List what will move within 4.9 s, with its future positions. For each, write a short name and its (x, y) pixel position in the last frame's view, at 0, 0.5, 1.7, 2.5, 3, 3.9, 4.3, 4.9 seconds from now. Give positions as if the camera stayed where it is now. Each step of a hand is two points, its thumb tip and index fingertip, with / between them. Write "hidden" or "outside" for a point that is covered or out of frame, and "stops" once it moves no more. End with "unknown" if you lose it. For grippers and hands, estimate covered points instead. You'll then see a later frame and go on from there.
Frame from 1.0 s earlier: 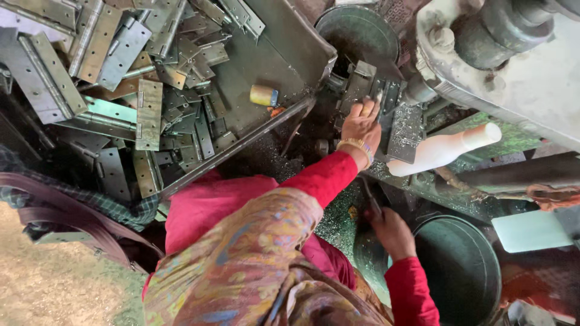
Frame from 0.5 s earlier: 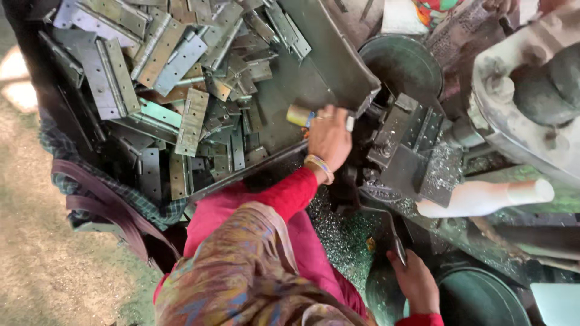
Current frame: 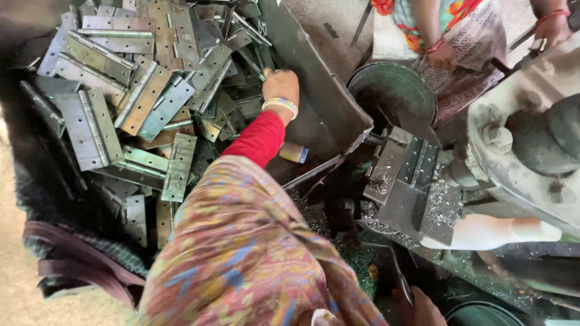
steel butt hinge: (263, 63) (394, 212) (412, 168) (406, 197) (414, 182) (411, 177) (414, 172) (423, 163)
bent metal lever handle: (404, 286) (397, 270) (391, 270) (398, 263) (398, 262) (389, 276) (386, 277) (392, 282)
left hand: (288, 75)/(289, 79) (389, 228)/(397, 213) (394, 192)/(392, 180) (384, 222)/(383, 203) (407, 204)/(401, 196) (395, 197)/(391, 197) (392, 188)/(390, 183) (333, 146)/(330, 134)
right hand: (394, 284)/(404, 288) (389, 279)/(402, 281) (385, 284)/(393, 288) (394, 273)/(406, 275) (397, 272)/(401, 271) (385, 280)/(393, 289) (381, 285)/(386, 292) (384, 291)/(391, 295)

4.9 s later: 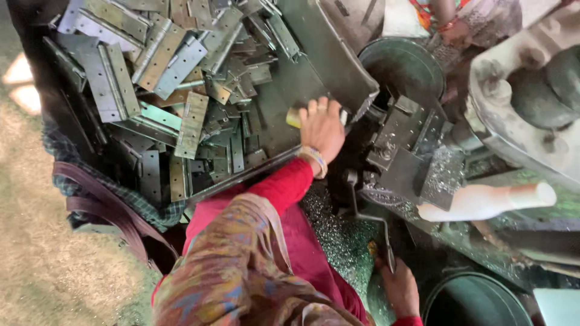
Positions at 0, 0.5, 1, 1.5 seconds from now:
steel butt hinge: (284, 36) (263, 23) (398, 182) (404, 160)
bent metal lever handle: (390, 254) (393, 257) (387, 244) (391, 238)
left hand: (339, 119)/(337, 106) (288, 39)/(281, 38) (391, 201)/(401, 190) (385, 182)/(384, 181)
right hand: (381, 262)/(389, 267) (383, 252)/(389, 256) stops

